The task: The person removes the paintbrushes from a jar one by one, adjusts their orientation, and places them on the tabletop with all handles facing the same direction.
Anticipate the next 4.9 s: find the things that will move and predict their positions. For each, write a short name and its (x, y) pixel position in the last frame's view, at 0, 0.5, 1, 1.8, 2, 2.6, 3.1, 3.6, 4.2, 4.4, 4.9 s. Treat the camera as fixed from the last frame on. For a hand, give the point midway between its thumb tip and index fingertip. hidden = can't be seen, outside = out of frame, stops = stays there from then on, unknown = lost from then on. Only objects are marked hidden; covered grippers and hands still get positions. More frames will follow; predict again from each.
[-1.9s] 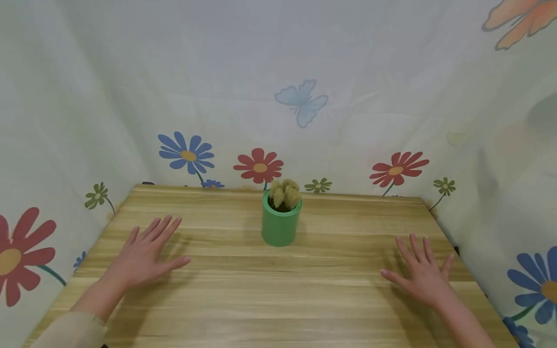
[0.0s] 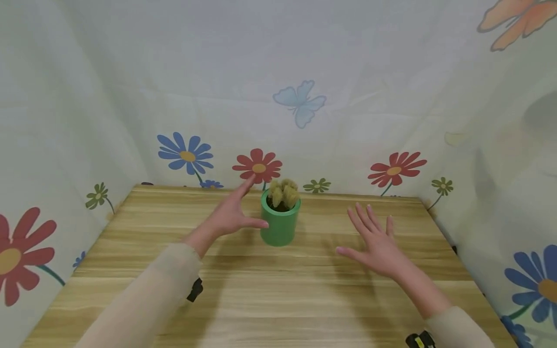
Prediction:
paintbrush with orange handle: hidden hidden hidden hidden hidden hidden (289, 199) (288, 199) (289, 193) (296, 186) (323, 197)
left hand: (257, 198) (265, 200) (270, 203) (272, 203) unknown
right hand: (337, 227) (323, 216) (308, 208) (297, 198) (295, 199) (289, 198) (286, 195) (288, 191) (299, 168) (312, 159) (337, 166)

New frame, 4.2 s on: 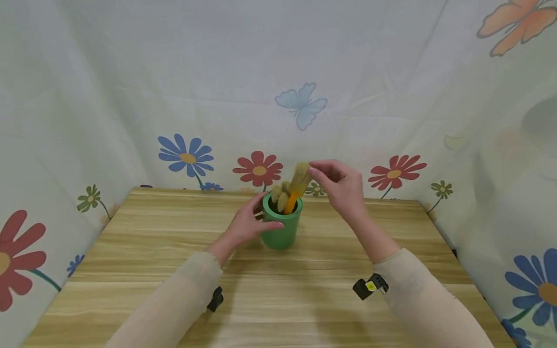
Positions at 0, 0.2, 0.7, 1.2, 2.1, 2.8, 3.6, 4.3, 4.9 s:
paintbrush with orange handle: (295, 192) (303, 186) (329, 197) (319, 241) (295, 279) (277, 300) (274, 308) stops
right hand: (304, 168) (317, 159) (343, 166) (325, 204) (296, 238) (277, 257) (275, 263) (285, 261) (303, 235)

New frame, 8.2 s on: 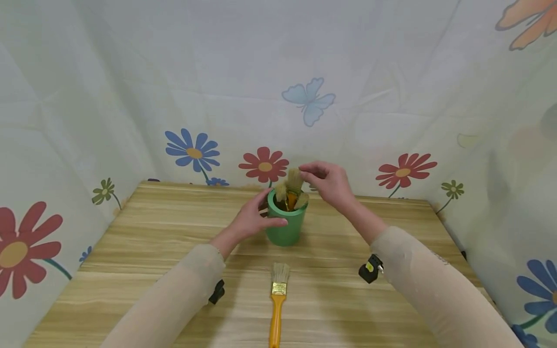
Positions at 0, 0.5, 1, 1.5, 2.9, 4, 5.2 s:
paintbrush with orange handle: (292, 191) (297, 181) (305, 174) (310, 205) (308, 290) (304, 305) (306, 308)
right hand: (295, 173) (305, 153) (319, 143) (322, 170) (307, 246) (303, 260) (317, 226)

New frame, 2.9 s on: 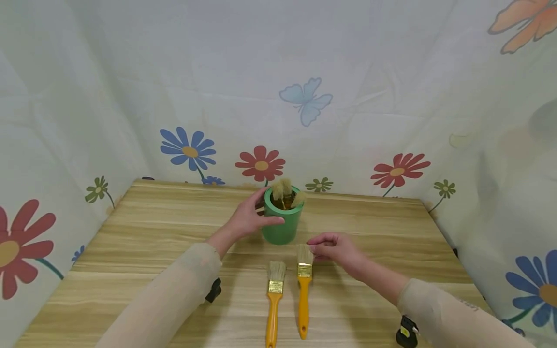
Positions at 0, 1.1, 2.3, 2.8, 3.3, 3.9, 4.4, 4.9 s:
paintbrush with orange handle: (305, 288) (300, 303) stops
right hand: (303, 245) (299, 259) (313, 224) (311, 202) (305, 193) (296, 194) (293, 196) (290, 197)

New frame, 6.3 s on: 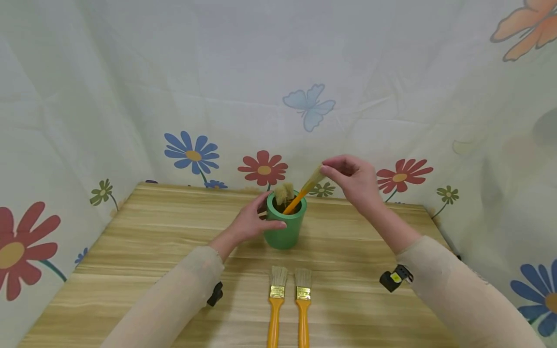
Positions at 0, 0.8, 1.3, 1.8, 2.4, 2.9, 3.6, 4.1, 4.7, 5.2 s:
narrow paintbrush with orange handle: (302, 194) (329, 208) (328, 249) (327, 275) (328, 291) (329, 303) (328, 306) (324, 311) stops
right hand: (316, 167) (343, 179) (334, 213) (327, 235) (324, 249) (321, 258) (320, 263) (318, 262) (323, 239) (321, 212)

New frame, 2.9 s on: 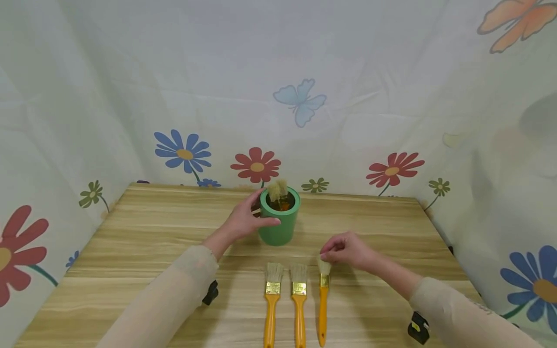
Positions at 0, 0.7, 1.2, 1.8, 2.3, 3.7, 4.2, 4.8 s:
right hand: (315, 254) (314, 258) (313, 258) (317, 235) (314, 208) (282, 183) (276, 184) (273, 185)

